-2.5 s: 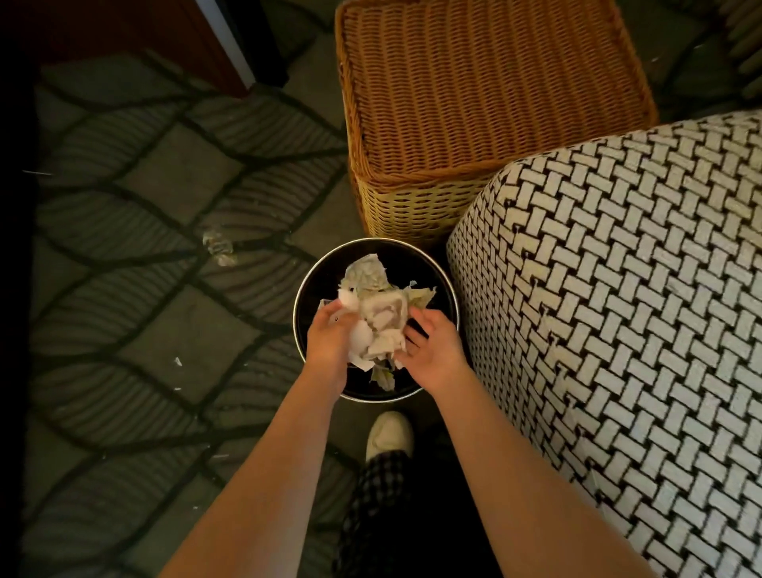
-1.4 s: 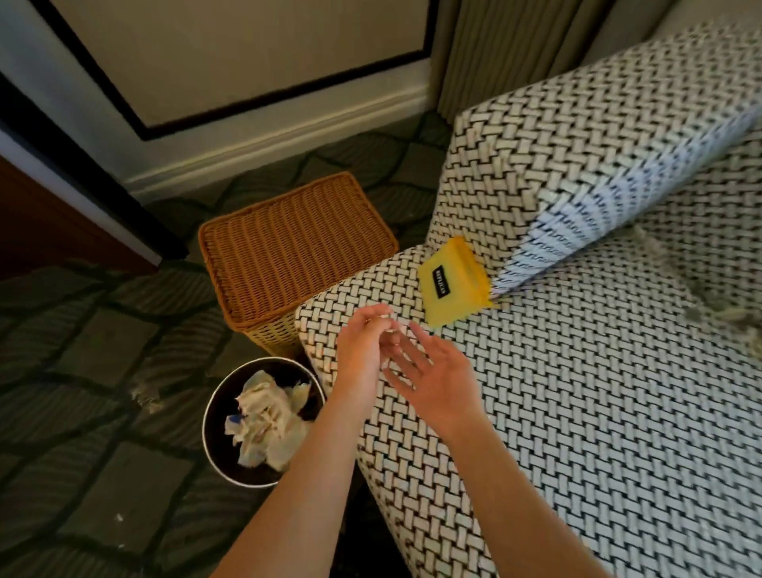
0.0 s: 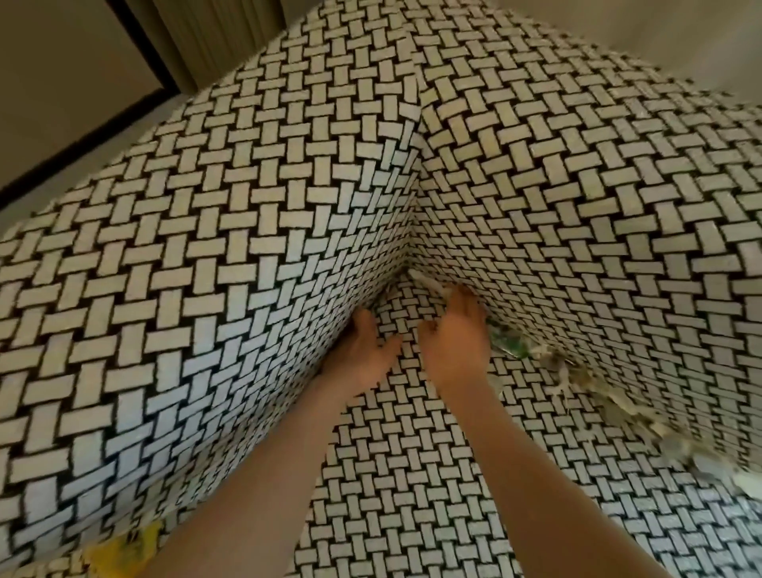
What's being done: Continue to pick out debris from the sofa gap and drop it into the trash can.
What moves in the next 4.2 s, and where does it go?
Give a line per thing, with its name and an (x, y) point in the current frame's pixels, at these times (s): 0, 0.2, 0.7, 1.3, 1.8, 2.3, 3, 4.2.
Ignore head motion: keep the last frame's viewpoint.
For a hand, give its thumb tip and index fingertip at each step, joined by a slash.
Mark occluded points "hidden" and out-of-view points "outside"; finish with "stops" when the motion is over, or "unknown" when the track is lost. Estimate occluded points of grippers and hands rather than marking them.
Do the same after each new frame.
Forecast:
left hand: (398, 332)/(374, 315) (408, 319)/(391, 307) (403, 318)/(410, 303) (411, 300)/(406, 273) (440, 287)/(422, 257) (436, 273)/(421, 261) (415, 293)/(419, 280) (423, 276)/(426, 272)
right hand: (429, 316)/(458, 277) (434, 318)/(464, 282) (414, 319)/(447, 284) (423, 307)/(427, 283) (435, 294)/(429, 280) (454, 298)/(447, 290) (454, 331)/(442, 329) (423, 298)/(410, 275)

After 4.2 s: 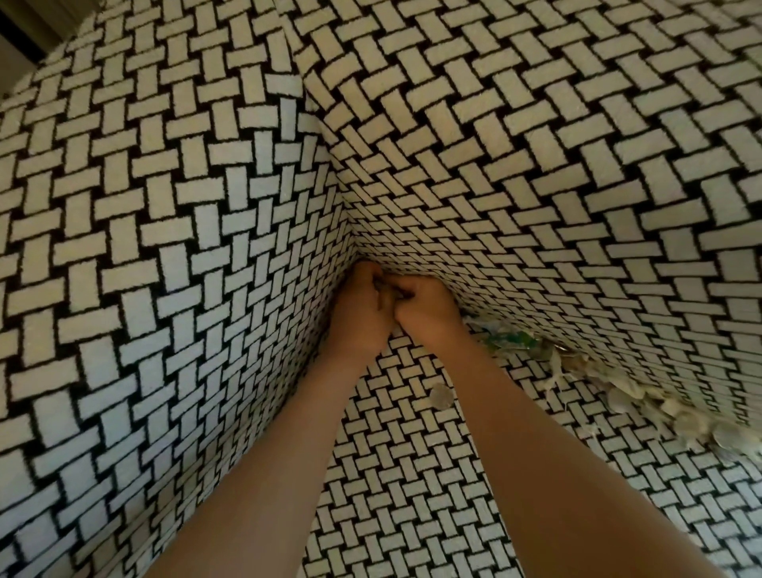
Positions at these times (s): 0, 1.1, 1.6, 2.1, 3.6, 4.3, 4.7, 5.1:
bunch of paper scraps and wrappers: (548, 354) (548, 354) (548, 354) hidden (531, 351) (554, 359) (560, 366) (562, 375)
left hand: (382, 277)/(385, 270) (434, 312)/(452, 311) (437, 317)/(456, 320) (440, 319)/(457, 325) (496, 365)/(491, 357) (585, 348)/(553, 375) (563, 354)/(558, 383) (568, 383)/(560, 364)
right hand: (386, 301)/(369, 276) (487, 361)/(467, 301) (487, 333)/(472, 304) (494, 334)/(472, 310) (554, 366)/(559, 364) (571, 382)/(556, 389) (569, 392)/(550, 406) (562, 416)/(551, 436)

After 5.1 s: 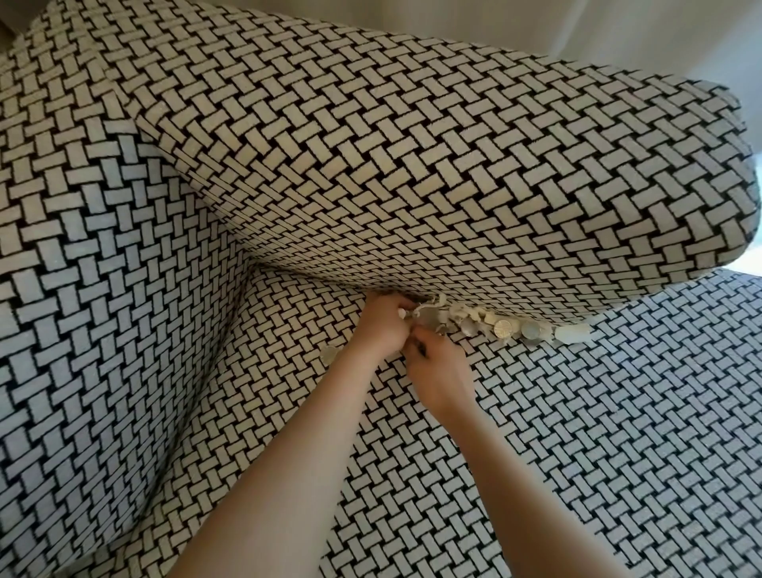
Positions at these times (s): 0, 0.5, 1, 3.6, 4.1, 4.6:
bunch of paper scraps and wrappers: (426, 317) (418, 328) (419, 350) hidden hidden (359, 366)
left hand: (418, 317)/(417, 307) (407, 324)/(414, 330) (410, 329)/(408, 340) unknown
right hand: (410, 339)/(404, 355) (396, 342)/(388, 360) (418, 343)/(404, 348) unknown

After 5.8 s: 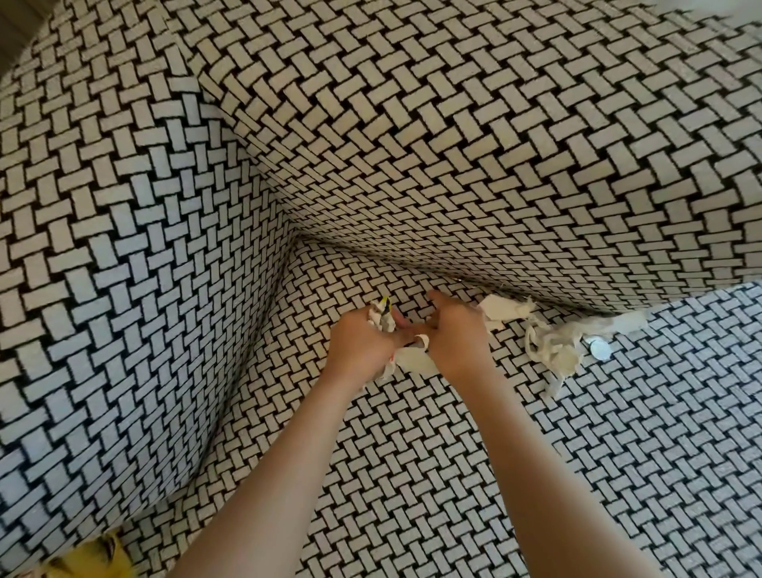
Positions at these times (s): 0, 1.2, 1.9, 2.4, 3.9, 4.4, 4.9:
bunch of paper scraps and wrappers: (393, 340) (417, 344) (394, 422) (251, 560) outside stops
left hand: (415, 328)/(409, 324) (421, 333)/(429, 323) (386, 382)/(420, 395) (216, 539)/(257, 525) outside outside outside
right hand: (409, 317)/(427, 291) (486, 314)/(477, 311) (425, 395)/(407, 398) (271, 552)/(248, 520) outside outside outside

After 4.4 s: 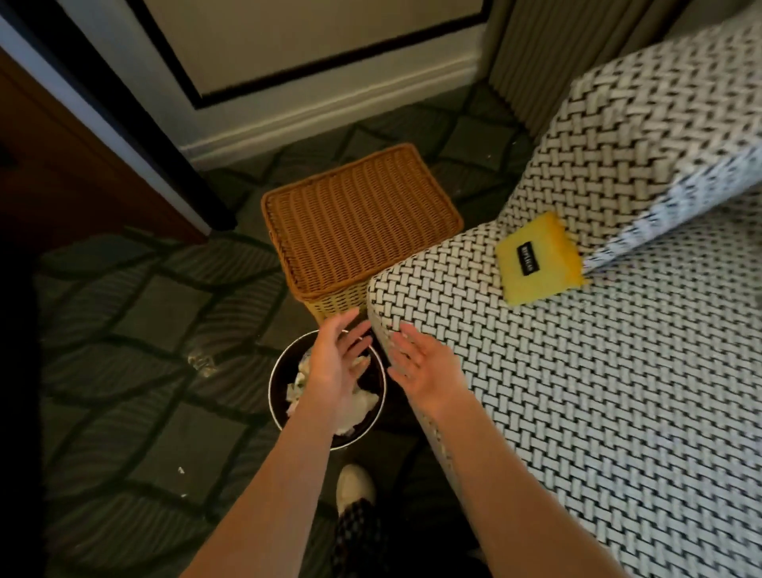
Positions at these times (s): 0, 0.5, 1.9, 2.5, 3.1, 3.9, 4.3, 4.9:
left hand: (351, 315)/(364, 310) (663, 329)/(699, 337) outside outside outside outside outside outside
right hand: (416, 334)/(399, 324) (721, 387)/(684, 362) outside outside outside (750, 327)/outside outside outside

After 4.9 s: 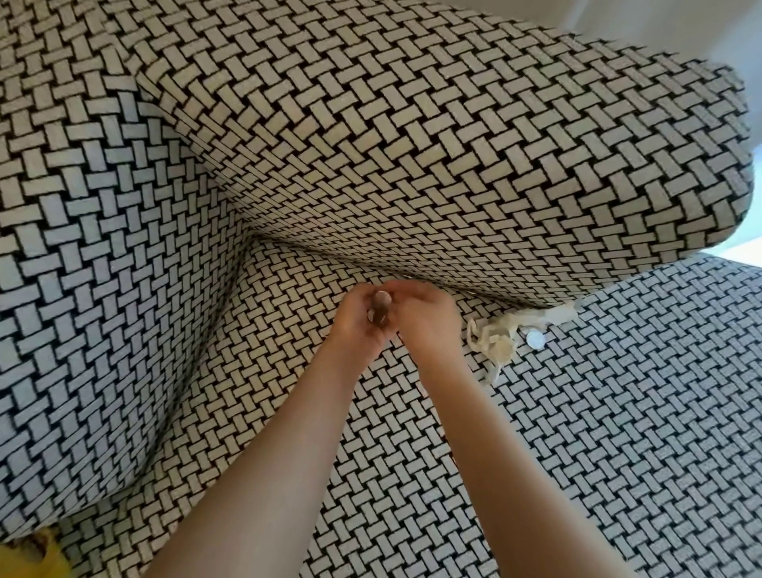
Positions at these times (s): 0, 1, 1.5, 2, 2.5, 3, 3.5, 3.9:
dull silver coin: (377, 315) (375, 313) (391, 311) (407, 309) (423, 307) (448, 324) (475, 342) (450, 338)
left hand: (379, 291)/(395, 292) (376, 283)/(386, 291) (393, 280)/(410, 289) (425, 278)/(447, 282) (424, 282)/(449, 286) (459, 289)/(480, 292) (474, 311)/(506, 324) (444, 307)/(476, 314)
right hand: (404, 302)/(391, 282) (422, 278)/(421, 283) (434, 302)/(430, 306) (479, 291)/(479, 273) (471, 306)/(474, 287) (470, 299)/(466, 298) (530, 337)/(538, 322) (518, 334)/(517, 317)

